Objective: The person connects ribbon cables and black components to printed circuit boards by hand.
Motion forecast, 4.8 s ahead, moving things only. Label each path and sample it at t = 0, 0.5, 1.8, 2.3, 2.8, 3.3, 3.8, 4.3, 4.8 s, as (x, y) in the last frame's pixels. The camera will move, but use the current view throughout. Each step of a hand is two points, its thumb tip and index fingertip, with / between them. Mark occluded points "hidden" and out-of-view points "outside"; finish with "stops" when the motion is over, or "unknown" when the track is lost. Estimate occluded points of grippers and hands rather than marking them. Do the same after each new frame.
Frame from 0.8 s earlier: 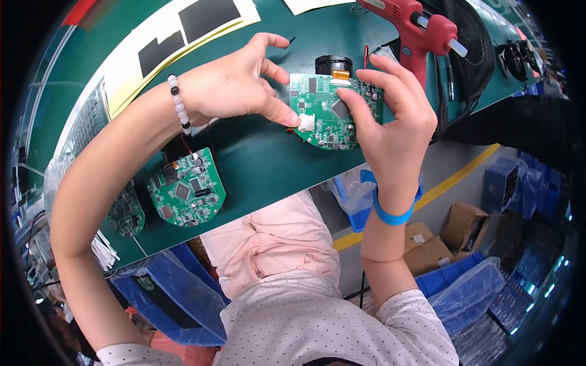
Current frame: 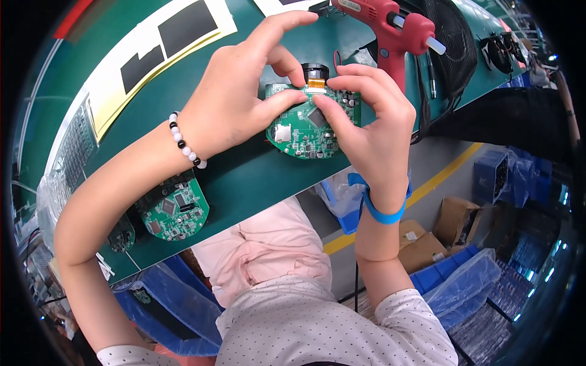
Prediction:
small piece of black tape: (320, 7) (330, 8) (338, 13) (342, 18) (338, 27) (352, 60) (329, 70) (312, 88) (309, 89)
left hand: (296, 91)/(314, 18) (306, 90)/(323, 16) (300, 82)/(333, 18) (305, 84)/(340, 28) (300, 83)/(332, 34) (291, 92)/(340, 64) (248, 100)/(322, 60) (311, 83)/(298, 84) (302, 81)/(292, 81)
right hand: (322, 99)/(337, 84) (321, 95)/(340, 86) (318, 96)/(342, 88) (320, 94)/(341, 76) (319, 96)/(332, 67) (319, 99)/(327, 82) (318, 116)/(330, 89) (316, 127)/(330, 92) (329, 116)/(330, 92)

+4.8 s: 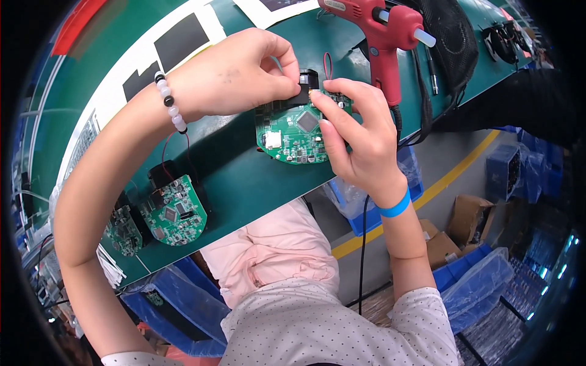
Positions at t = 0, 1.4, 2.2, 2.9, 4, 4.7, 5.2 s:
left hand: (291, 88)/(282, 90) (297, 86)/(279, 88) (318, 85)/(263, 93) (273, 83)/(283, 72) (265, 102)/(281, 88) (271, 93)/(289, 85) (272, 102)/(296, 93)

